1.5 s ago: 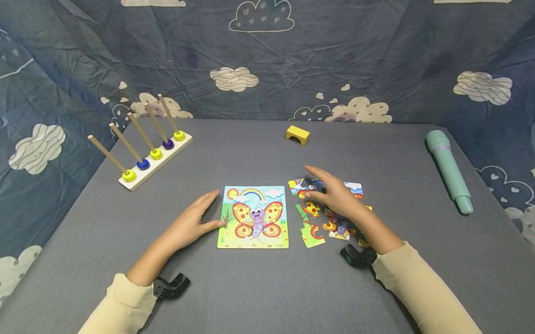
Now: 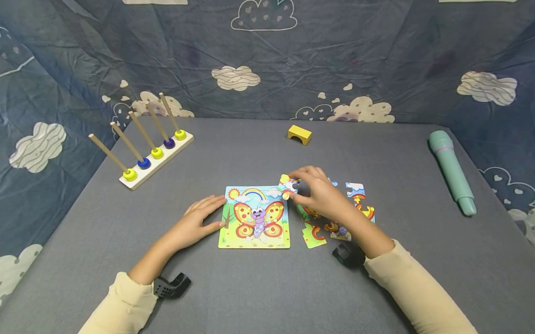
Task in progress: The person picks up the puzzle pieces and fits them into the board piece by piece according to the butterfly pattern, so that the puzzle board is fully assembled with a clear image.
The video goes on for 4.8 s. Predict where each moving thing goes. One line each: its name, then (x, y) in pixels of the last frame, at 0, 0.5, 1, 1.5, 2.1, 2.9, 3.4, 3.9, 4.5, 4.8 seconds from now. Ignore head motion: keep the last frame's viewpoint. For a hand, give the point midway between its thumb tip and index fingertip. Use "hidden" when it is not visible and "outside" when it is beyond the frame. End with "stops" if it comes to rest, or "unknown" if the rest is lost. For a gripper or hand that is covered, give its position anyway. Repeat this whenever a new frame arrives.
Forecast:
sun corner puzzle piece: (288, 186) (249, 200) (238, 196) stops
rainbow puzzle piece: (323, 184) (323, 184) (323, 184) (323, 184) (323, 184) (323, 184) (323, 184) (322, 185) (318, 179) (292, 181)
right hand: (296, 187) (259, 206) (251, 200) (245, 198) (256, 189) (330, 172) (332, 180) (331, 183) (327, 181) (302, 184)

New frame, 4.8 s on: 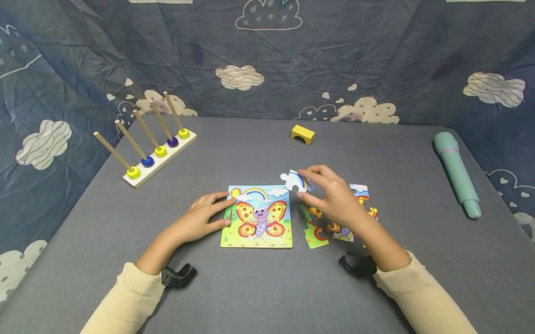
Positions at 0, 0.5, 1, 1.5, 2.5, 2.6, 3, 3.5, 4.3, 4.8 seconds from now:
rainbow puzzle piece: (295, 181) (256, 197) (254, 198) (256, 196) stops
cloud corner puzzle piece: (359, 190) (359, 190) (359, 190) (359, 190) (359, 190) (359, 190) (359, 190) (359, 190) (362, 186) (309, 184)
right hand: (305, 184) (270, 198) (266, 197) (265, 200) (356, 175) (361, 176) (365, 180) (364, 189) (370, 187) (318, 187)

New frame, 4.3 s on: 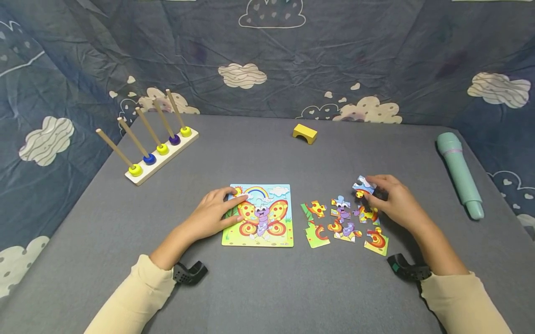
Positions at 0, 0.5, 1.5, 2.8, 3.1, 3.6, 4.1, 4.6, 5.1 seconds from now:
cloud corner puzzle piece: (364, 186) (311, 184) (278, 193) stops
tree and wing puzzle piece: (315, 209) (315, 209) (315, 209) (315, 209) (315, 209) (315, 209) (314, 207) (279, 197) (242, 212)
left hand: (253, 206) (255, 206) (275, 215) (240, 215) (240, 215) unknown
right hand: (372, 187) (320, 186) (283, 199) (321, 191) (326, 197) (325, 204) (321, 207) (287, 199) (256, 212)

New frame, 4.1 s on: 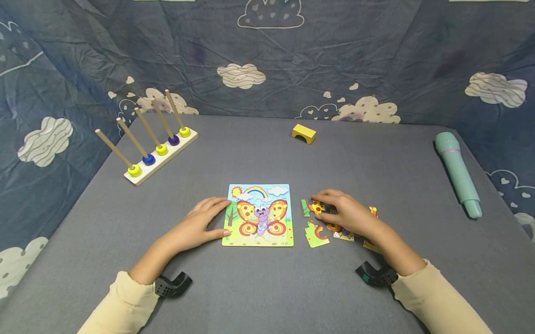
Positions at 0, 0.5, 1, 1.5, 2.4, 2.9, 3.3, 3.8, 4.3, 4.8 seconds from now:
tree and wing puzzle piece: (313, 207) (278, 197) (241, 211) stops
butterfly face puzzle piece: (340, 205) (340, 205) (340, 205) (340, 205) (340, 205) (340, 205) (340, 205) (341, 206) (341, 206) (320, 199)
right hand: (320, 207) (286, 199) (255, 212) (250, 214) (260, 206) (332, 190) (350, 199) (350, 206) (349, 205) (328, 198)

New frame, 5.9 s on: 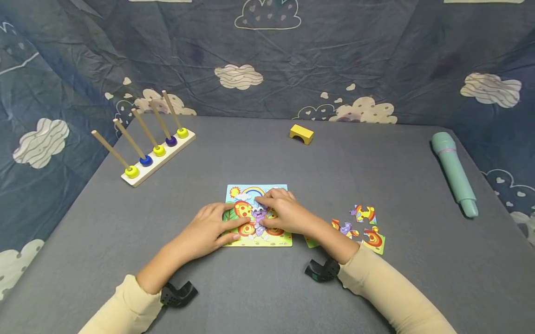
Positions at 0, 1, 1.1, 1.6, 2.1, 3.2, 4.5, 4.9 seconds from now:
yellow wing edge puzzle piece: (365, 213) (365, 213) (365, 213) (365, 213) (365, 213) (364, 214) (276, 213) (276, 212)
right hand: (265, 210) (285, 201) (299, 198) (366, 197) (370, 204) (362, 214) (277, 212) (273, 213)

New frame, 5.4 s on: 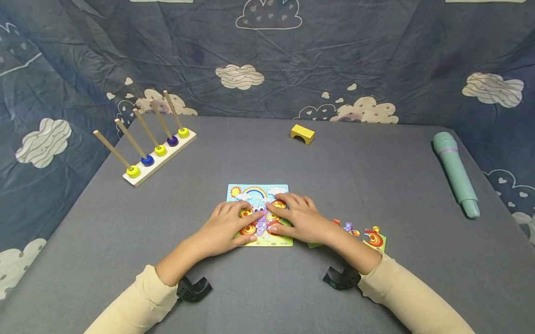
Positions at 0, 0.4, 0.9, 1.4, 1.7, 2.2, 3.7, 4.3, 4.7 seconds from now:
green grass corner puzzle piece: (314, 245) (314, 245) (314, 245) (314, 245) (314, 235) (316, 238) (235, 235) stops
left hand: (268, 224) (253, 220) (239, 221) (239, 222) (238, 222) (238, 222) (239, 234) stops
right hand: (275, 215) (284, 209) (314, 214) (323, 228) (323, 230) (322, 234) (245, 229) (263, 222) (319, 219)

